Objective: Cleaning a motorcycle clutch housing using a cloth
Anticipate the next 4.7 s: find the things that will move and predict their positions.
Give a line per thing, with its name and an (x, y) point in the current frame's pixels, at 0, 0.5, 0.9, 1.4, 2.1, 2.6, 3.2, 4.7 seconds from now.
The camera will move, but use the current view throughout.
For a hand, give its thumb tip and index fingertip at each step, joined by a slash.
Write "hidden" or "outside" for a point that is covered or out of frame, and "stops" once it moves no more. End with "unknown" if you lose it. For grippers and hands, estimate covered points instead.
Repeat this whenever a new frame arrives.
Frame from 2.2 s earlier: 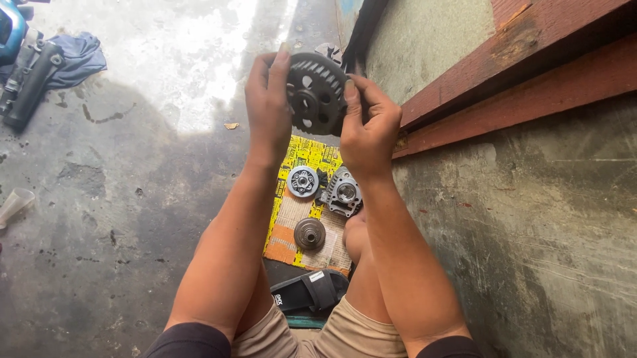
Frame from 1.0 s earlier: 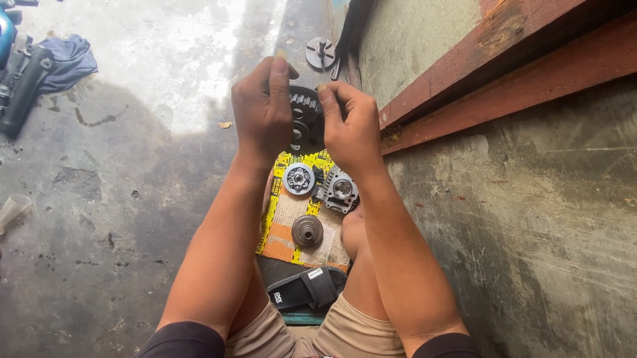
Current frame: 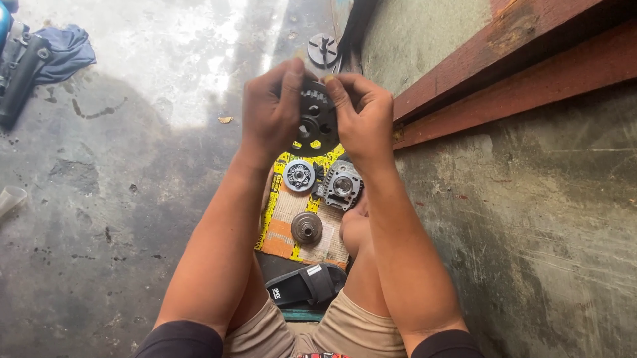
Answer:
grey metal clutch hub: (314, 119) (307, 119) (309, 97) (311, 96) (312, 105) (299, 87) (311, 100) (326, 120)
black cloth: (354, 99) (357, 100) (359, 100) (359, 102) (353, 103) (345, 105) (350, 111) (364, 109)
left hand: (298, 67)/(315, 87) (297, 64)/(309, 90) (273, 47)/(286, 61) (289, 55)/(300, 60) (294, 55)/(304, 68) (265, 56)/(282, 59) (288, 58)/(299, 61) (324, 81)/(328, 83)
right hand: (326, 85)/(322, 84) (321, 99)/(314, 90) (334, 84)/(328, 78) (335, 87)/(328, 81) (328, 88)/(321, 83) (318, 87)/(318, 80) (331, 95)/(322, 85) (335, 93)/(328, 90)

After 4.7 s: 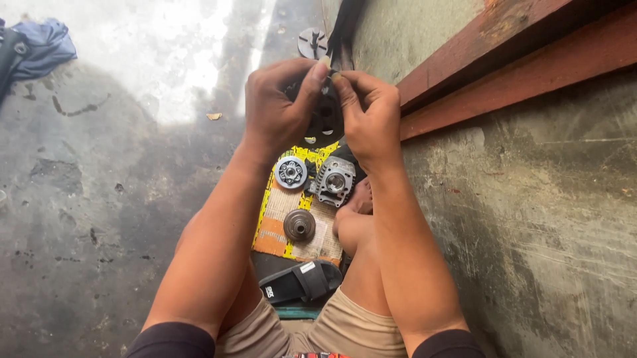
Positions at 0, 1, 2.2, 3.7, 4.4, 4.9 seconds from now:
grey metal clutch hub: (323, 111) (298, 77) (300, 83) (297, 80) (295, 71) (304, 90)
black cloth: (362, 100) (342, 101) (338, 102) (363, 56) (308, 126) (349, 93)
left hand: (321, 70)/(325, 73) (281, 46)/(279, 35) (277, 47)/(292, 55) (254, 49)/(292, 46) (255, 50)/(308, 76) (269, 53)/(299, 66)
right hand: (333, 83)/(325, 80) (319, 79)/(317, 64) (317, 84)/(319, 66) (387, 59)/(392, 41) (281, 104)/(270, 75) (330, 71)/(328, 51)

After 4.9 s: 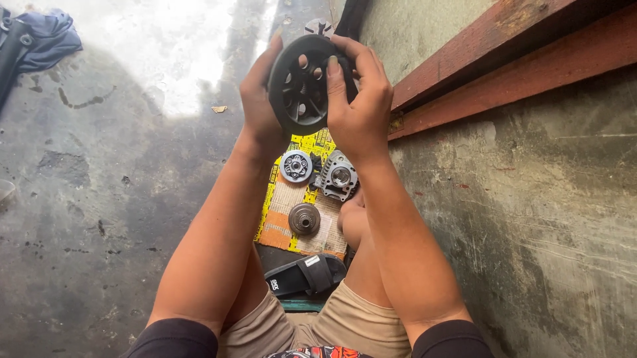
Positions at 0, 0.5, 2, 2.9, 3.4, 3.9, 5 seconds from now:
grey metal clutch hub: (306, 85) (267, 58) (308, 89) (305, 78) (297, 75) (270, 68) (301, 105)
black cloth: (352, 87) (320, 83) (349, 67) (326, 103) (359, 86) (365, 55) (352, 97)
left hand: (270, 47)/(301, 59) (232, 54)/(259, 41) (302, 79)/(295, 44) (307, 72)/(313, 38) (265, 57)/(279, 30) (220, 41)/(254, 46) (276, 60)/(312, 71)
right hand: (332, 64)/(331, 44) (314, 78)/(322, 54) (351, 59)/(338, 56) (311, 96)/(313, 80) (334, 69)/(342, 59) (367, 68)/(401, 39) (359, 55)/(350, 73)

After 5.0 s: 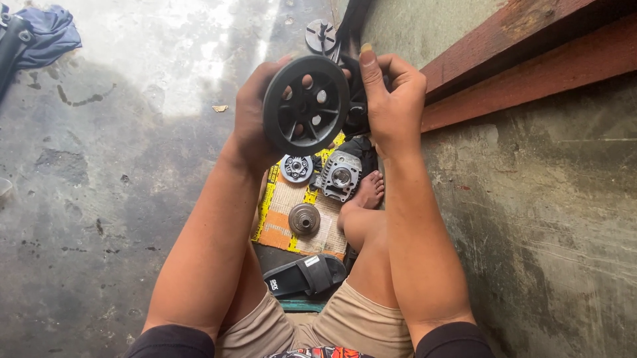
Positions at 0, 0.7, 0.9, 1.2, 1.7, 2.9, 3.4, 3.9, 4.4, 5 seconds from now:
grey metal clutch hub: (306, 105) (293, 98) (289, 93) (272, 85) (297, 98) (291, 102) (285, 95) (289, 92) (299, 87) (296, 84)
black cloth: (355, 97) (347, 59) (352, 74) (351, 79) (371, 67) (365, 86) (353, 80) (363, 83) (349, 103) (325, 114)
left hand: (281, 60)/(317, 71) (261, 55)/(306, 53) (254, 49)/(304, 51) (245, 55)/(265, 41) (266, 59)/(301, 61) (266, 66)/(299, 63) (266, 66)/(281, 58) (273, 73)/(294, 56) (269, 52)/(311, 42) (270, 59)/(302, 43)
right hand: (363, 56)/(354, 74) (359, 89)/(371, 29) (357, 77)/(347, 63) (372, 70)/(367, 64) (385, 64)/(397, 37) (388, 86)/(399, 31) (336, 93)/(325, 67) (346, 88)/(348, 67) (328, 86)/(328, 86) (317, 115)/(299, 90)

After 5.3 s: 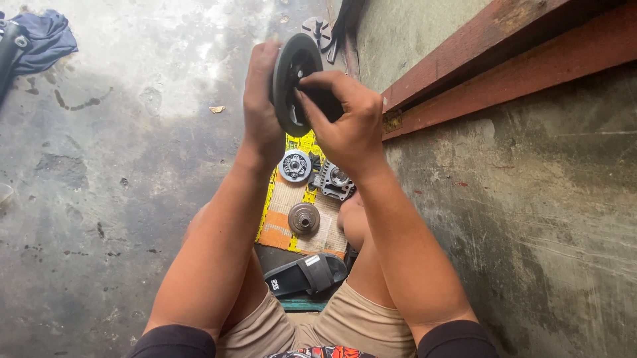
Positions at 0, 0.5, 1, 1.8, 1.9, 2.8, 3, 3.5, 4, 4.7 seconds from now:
grey metal clutch hub: (295, 83) (297, 81) (318, 72) (321, 80) (322, 82) (312, 94) (333, 88) (326, 85) (330, 84) (323, 91)
black cloth: (324, 102) (332, 96) (356, 84) (329, 109) (296, 72) (289, 74) (296, 77) (302, 79) (304, 83) (304, 89)
left hand: (268, 55)/(297, 63) (270, 62)/(291, 71) (293, 68)/(315, 61) (284, 50)/(290, 58) (282, 52)/(285, 58) (277, 48)/(292, 52) (315, 82)/(318, 61) (303, 60)/(292, 80) (299, 68)/(310, 66) (291, 66)/(298, 103)
right hand: (300, 96)/(303, 82) (306, 88)/(311, 71) (332, 67)/(333, 64) (323, 82)/(311, 95) (325, 86)/(315, 89) (336, 76)/(312, 96) (360, 61)/(330, 85) (347, 84)/(343, 81) (361, 57)/(351, 96) (347, 63)/(340, 110)

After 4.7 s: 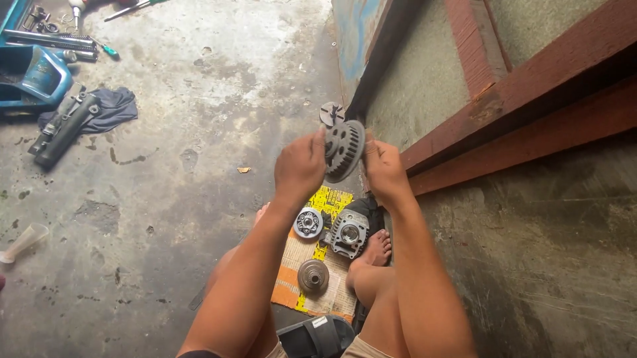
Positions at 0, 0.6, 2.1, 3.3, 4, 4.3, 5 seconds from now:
grey metal clutch hub: (342, 150) (351, 144) (350, 140) (352, 138) (349, 132) (351, 135) (350, 140)
black cloth: (327, 148) (328, 139) (372, 139) (374, 134) (364, 133) (373, 135) (375, 139)
left hand: (320, 130)/(320, 158) (338, 137)/(338, 153) (328, 123)/(341, 148) (333, 121)/(335, 148) (328, 123)/(343, 155) (329, 121)/(332, 149) (328, 119)/(334, 149)
right hand: (364, 131)/(355, 167) (376, 132)/(359, 153) (383, 127)/(369, 150) (388, 120)/(371, 146) (387, 122)/(373, 150) (385, 123)/(373, 149) (383, 125)/(366, 140)

